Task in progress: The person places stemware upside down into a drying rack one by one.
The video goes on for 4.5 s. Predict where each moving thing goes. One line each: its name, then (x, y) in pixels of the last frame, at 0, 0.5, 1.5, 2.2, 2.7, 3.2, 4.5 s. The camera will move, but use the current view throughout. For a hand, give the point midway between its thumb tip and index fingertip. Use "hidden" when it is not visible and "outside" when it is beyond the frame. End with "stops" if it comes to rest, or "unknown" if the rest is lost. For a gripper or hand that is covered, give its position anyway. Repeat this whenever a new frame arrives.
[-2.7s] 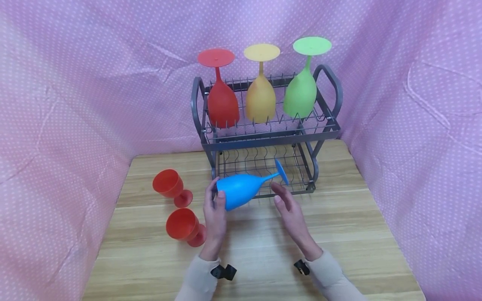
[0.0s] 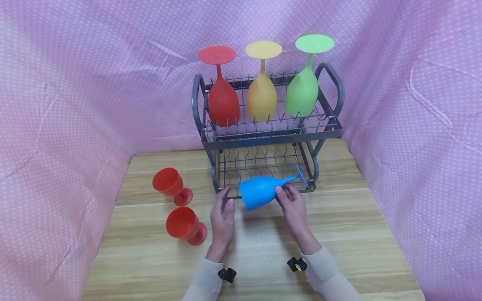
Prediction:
blue plastic wine glass: (267, 189) (275, 186) (289, 178) (297, 171) (301, 168) (300, 167) (297, 168)
left hand: (228, 194) (218, 190) (212, 180) stops
right hand: (277, 185) (287, 183) (299, 175) (303, 168) (304, 163) (302, 164) (298, 166)

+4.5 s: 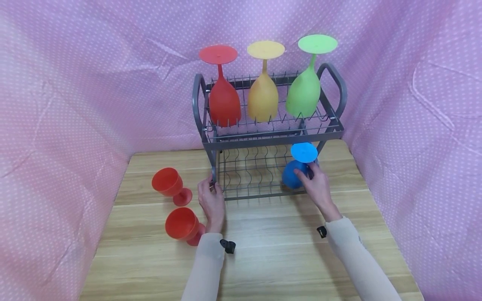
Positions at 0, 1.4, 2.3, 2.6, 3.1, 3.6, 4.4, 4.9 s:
red plastic wine glass: (185, 227) (185, 227) (185, 227) (185, 227) (185, 227) (185, 227) (189, 228) (201, 226)
left hand: (213, 180) (224, 191) (209, 191) (205, 198) (196, 210) (192, 217) (191, 220) (194, 213)
right hand: (299, 167) (287, 192) (275, 199) stops

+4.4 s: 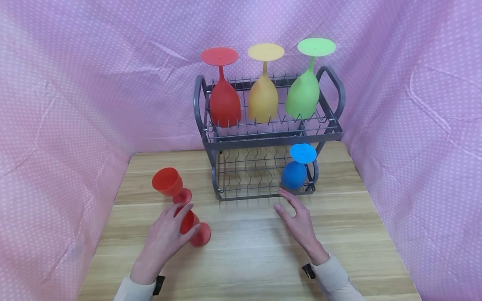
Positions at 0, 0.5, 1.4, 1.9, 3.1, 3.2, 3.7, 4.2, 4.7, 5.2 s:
red plastic wine glass: (190, 224) (201, 221) (214, 210) (221, 205) (226, 201) (228, 201) (234, 201) (236, 202) (239, 201) (247, 194)
left hand: (191, 219) (194, 212) (198, 202) (201, 197) (208, 196) (209, 197) (212, 198) (213, 199) (215, 199) (218, 200)
right hand: (276, 199) (276, 199) (274, 201) (271, 200) (262, 200) (260, 200) (254, 198) (249, 197) (247, 196) (257, 191)

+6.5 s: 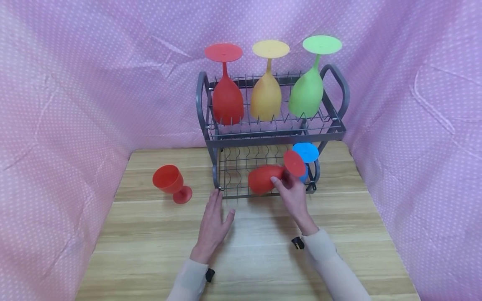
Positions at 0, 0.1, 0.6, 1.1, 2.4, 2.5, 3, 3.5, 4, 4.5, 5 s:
right hand: (274, 173) (275, 172) (274, 170) (270, 168) (268, 168) (268, 168) (273, 178) (270, 191) (269, 199) stops

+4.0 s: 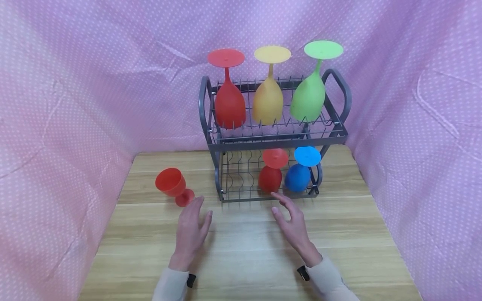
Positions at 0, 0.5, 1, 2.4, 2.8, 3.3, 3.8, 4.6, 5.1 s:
red plastic wine glass: (174, 186) (174, 186) (174, 186) (174, 185) (172, 187) (165, 190) (169, 193) (191, 195) (217, 193)
left hand: (204, 207) (176, 197) (166, 186) (165, 179) (162, 182) (153, 187) (152, 193) (169, 195) (191, 194)

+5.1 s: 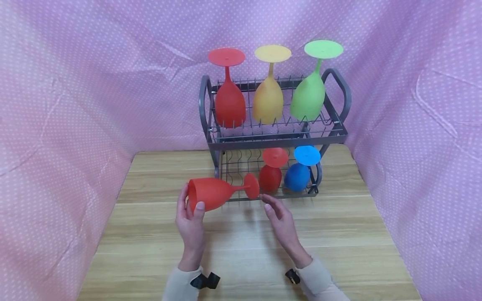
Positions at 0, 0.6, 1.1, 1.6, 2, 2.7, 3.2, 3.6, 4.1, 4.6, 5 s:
red plastic wine glass: (217, 192) (232, 190) (237, 190) (240, 190) (241, 191) (242, 191) (244, 185) (245, 181) (240, 177) (237, 175) (236, 175)
left hand: (191, 193) (204, 190) (212, 190) (214, 189) (216, 190) (214, 196) (216, 201) (221, 205) (227, 208) stops
right hand: (262, 201) (259, 201) (255, 196) (255, 187) (252, 186) (251, 184) (252, 178) (247, 176) (240, 173) (235, 170) (233, 169)

